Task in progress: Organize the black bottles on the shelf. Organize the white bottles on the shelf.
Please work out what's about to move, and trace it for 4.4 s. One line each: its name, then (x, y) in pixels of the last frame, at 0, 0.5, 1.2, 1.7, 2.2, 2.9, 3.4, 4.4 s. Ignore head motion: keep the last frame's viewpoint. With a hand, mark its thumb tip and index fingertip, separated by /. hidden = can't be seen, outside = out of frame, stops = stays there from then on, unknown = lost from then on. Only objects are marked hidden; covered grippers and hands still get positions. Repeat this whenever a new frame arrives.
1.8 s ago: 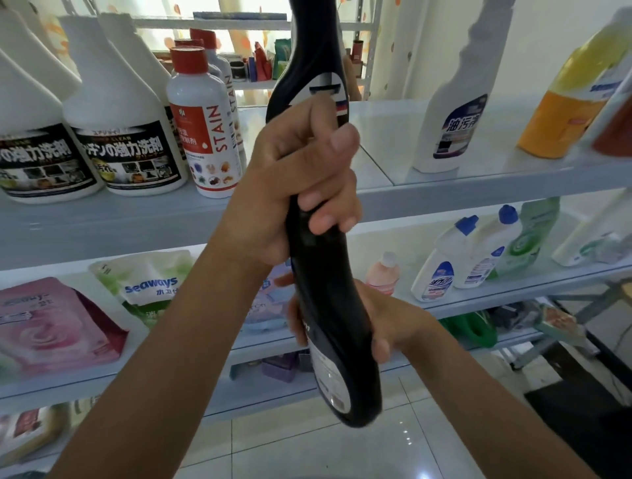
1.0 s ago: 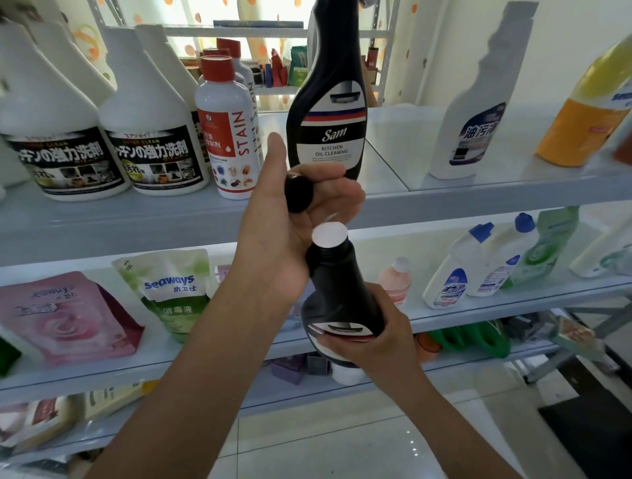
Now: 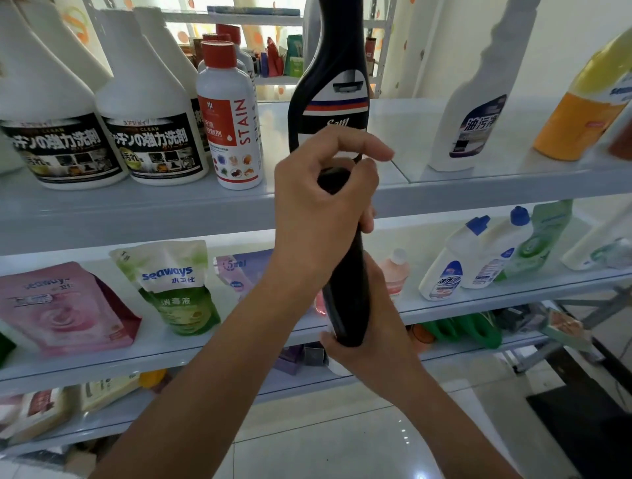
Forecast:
black Sam kitchen cleaner bottle: (348, 281) (358, 274) (322, 310) (318, 273) (322, 252) (371, 186) (353, 86) (332, 92)
black bottle cap: (334, 180) (326, 174) (337, 167) (336, 142) (334, 118) (399, 56) outside outside
left hand: (355, 171)/(376, 163) (349, 151)/(371, 142) (419, 186)/(455, 171) (392, 146)/(431, 121) (402, 139)/(442, 118) (344, 49)/(364, 31) (326, 149)/(311, 106) (342, 203)/(337, 174)
right hand: (306, 336)/(333, 257) (286, 325)/(367, 247) (307, 362)/(293, 313) (314, 351)/(297, 291) (346, 362)/(313, 282) (347, 279)/(362, 222) (335, 137)/(353, 108) (366, 161)/(378, 140)

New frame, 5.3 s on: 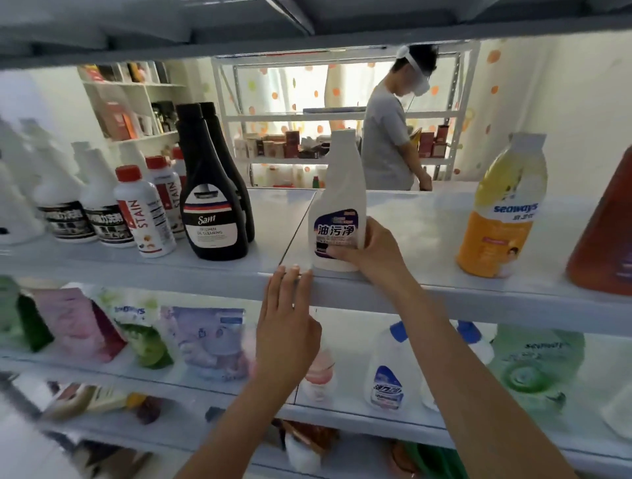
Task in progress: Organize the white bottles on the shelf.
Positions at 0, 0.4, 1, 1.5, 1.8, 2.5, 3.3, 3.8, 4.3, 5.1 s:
white bottle with dark blue label: (339, 205) (355, 367) (337, 414) (339, 410) (318, 433) outside (364, 444) (378, 429) (369, 445) (434, 291)
left hand: (310, 323)/(309, 279) (363, 238)/(384, 254) (388, 333)/(375, 354) (363, 313)/(358, 336) (360, 301)/(338, 322) (387, 403)/(387, 415) (365, 392)/(382, 418) (353, 370)/(378, 398) (355, 364)/(385, 393) (369, 349)/(356, 301)
right hand: (324, 252)/(341, 227) (360, 413)/(343, 370) (303, 468)/(348, 381) (326, 431)/(352, 393) outside/(322, 390) (365, 463)/(358, 461) (382, 453)/(365, 462) (359, 467)/(379, 450) (366, 468)/(361, 463) (402, 367)/(430, 326)

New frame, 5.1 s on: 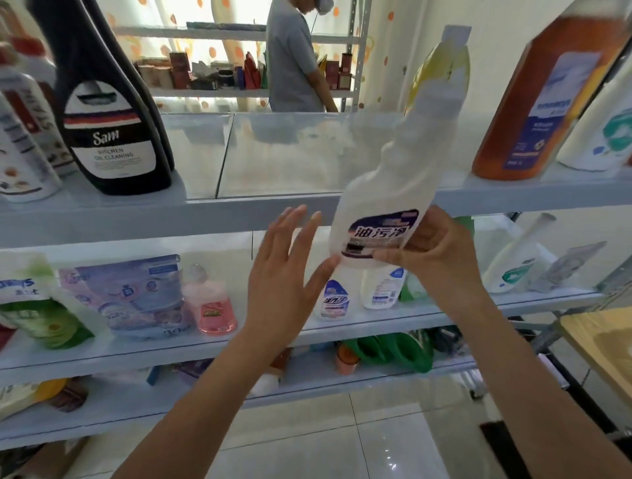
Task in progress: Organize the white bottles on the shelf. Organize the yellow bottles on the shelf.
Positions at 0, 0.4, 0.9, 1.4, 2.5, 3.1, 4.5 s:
white bottle with dark blue label: (395, 183) (329, 107) (323, 113) (316, 144) stops
yellow Seaways bottle: (441, 69) (441, 69) (441, 69) (441, 69) (545, 310) (503, 307) (471, 318)
left hand: (335, 254)/(314, 214) (281, 230)/(290, 196) (290, 229)/(296, 196) (377, 228)/(383, 188) (488, 232)/(488, 244) (430, 242)/(435, 255) (426, 254)/(431, 265)
right hand: (369, 260)/(389, 220) (323, 168)/(341, 137) (325, 170)/(332, 148) (431, 177)/(450, 149) (508, 341)/(441, 323) (495, 308)/(443, 327) (444, 348)/(431, 304)

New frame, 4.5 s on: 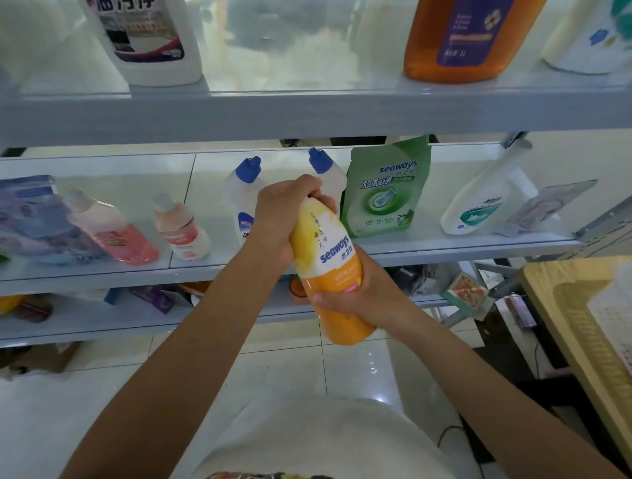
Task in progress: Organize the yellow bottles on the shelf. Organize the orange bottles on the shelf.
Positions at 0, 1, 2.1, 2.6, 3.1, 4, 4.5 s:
yellow Seaways bottle: (329, 269) (367, 247) (357, 262) (344, 241) (334, 214) outside outside
left hand: (322, 185)/(319, 198) (360, 173)/(381, 207) (350, 163)/(359, 189) (321, 131)/(322, 152) (311, 82)/(318, 109) (273, 139)/(254, 94) (261, 129)/(264, 98)
right hand: (307, 299)/(323, 246) (343, 287)/(385, 227) (360, 251)/(316, 255) (359, 252)/(303, 252) (354, 259)/(312, 221) (313, 65)/outside (299, 41)/outside

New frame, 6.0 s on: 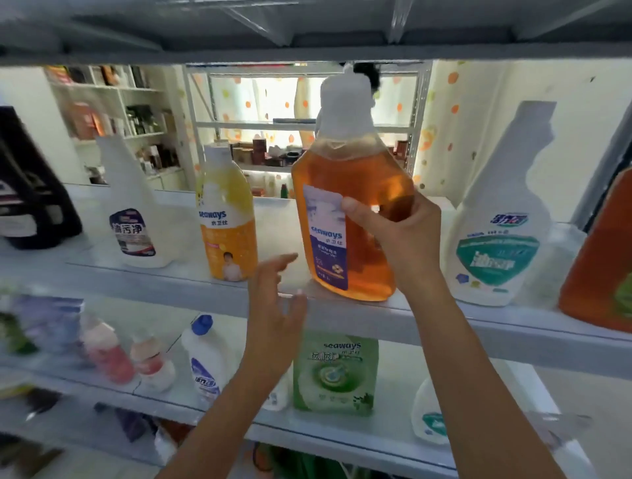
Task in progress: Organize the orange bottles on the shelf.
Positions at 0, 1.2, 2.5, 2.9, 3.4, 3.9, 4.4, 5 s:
orange bottle with purple label: (351, 202) (291, 198) (330, 381) (353, 437) (360, 447) (346, 457) (356, 453) (355, 440)
translucent white bottle cap: (347, 102) (306, 144) (367, 265) (341, 299) (366, 364) (375, 352) (376, 365) (368, 355)
left hand: (305, 290)/(302, 254) (329, 155)/(341, 83) (367, 308)/(389, 229) (338, 277)/(359, 283) (369, 399)/(411, 346) (390, 407)/(387, 265) (352, 355)/(363, 241) (355, 360)/(385, 256)
right hand: (342, 197)/(367, 203) (302, 247)/(348, 223) (333, 385)/(399, 380) (356, 462)/(397, 440) (357, 452)/(400, 437) (357, 478)/(389, 434) outside/(400, 428) (358, 474)/(387, 424)

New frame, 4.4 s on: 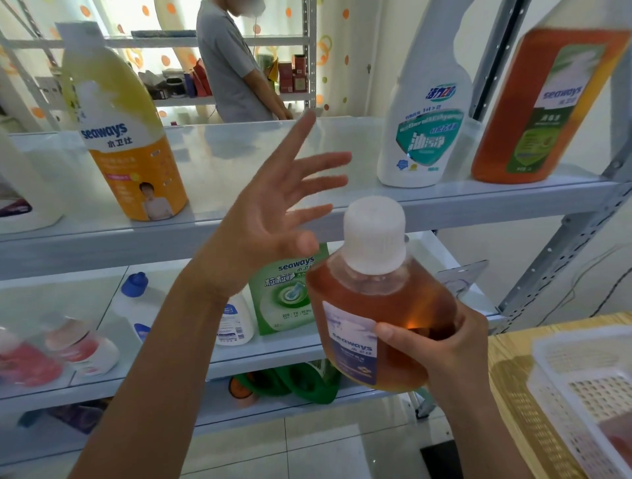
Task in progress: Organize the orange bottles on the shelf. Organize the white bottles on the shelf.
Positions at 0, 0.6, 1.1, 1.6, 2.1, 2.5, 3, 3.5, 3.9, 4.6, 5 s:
orange bottle with purple label: (378, 311) (370, 305) (357, 280) (313, 43) (290, 97) (290, 95) (289, 117) stops
translucent white bottle cap: (374, 233) (361, 231) (345, 180) outside outside outside outside hidden hidden hidden hidden
white bottle with teal label: (427, 99) (427, 99) (427, 99) (427, 99) (427, 99) (427, 99) (424, 90) (352, 336) (354, 332) (341, 324) (359, 299)
left hand: (348, 232)/(317, 129) (358, 230)/(347, 137) (430, 193)/(451, 131) (309, 133)/(273, 69) (284, 114)/(263, 90) (286, 181)/(245, 156) (286, 232)/(249, 209) (393, 250)/(378, 242) (340, 246)/(328, 257) (346, 214)/(322, 222) (377, 223)/(357, 232)
right hand: (372, 353)/(390, 292) (367, 338)/(376, 294) (369, 335)/(365, 256) (339, 39)/(357, 37) (302, 53)/(320, 79) (390, 144)/(464, 117) (383, 166)/(416, 128) (345, 423)/(360, 344) (344, 388)/(379, 329) (338, 386)/(360, 303) (337, 379)/(369, 308)

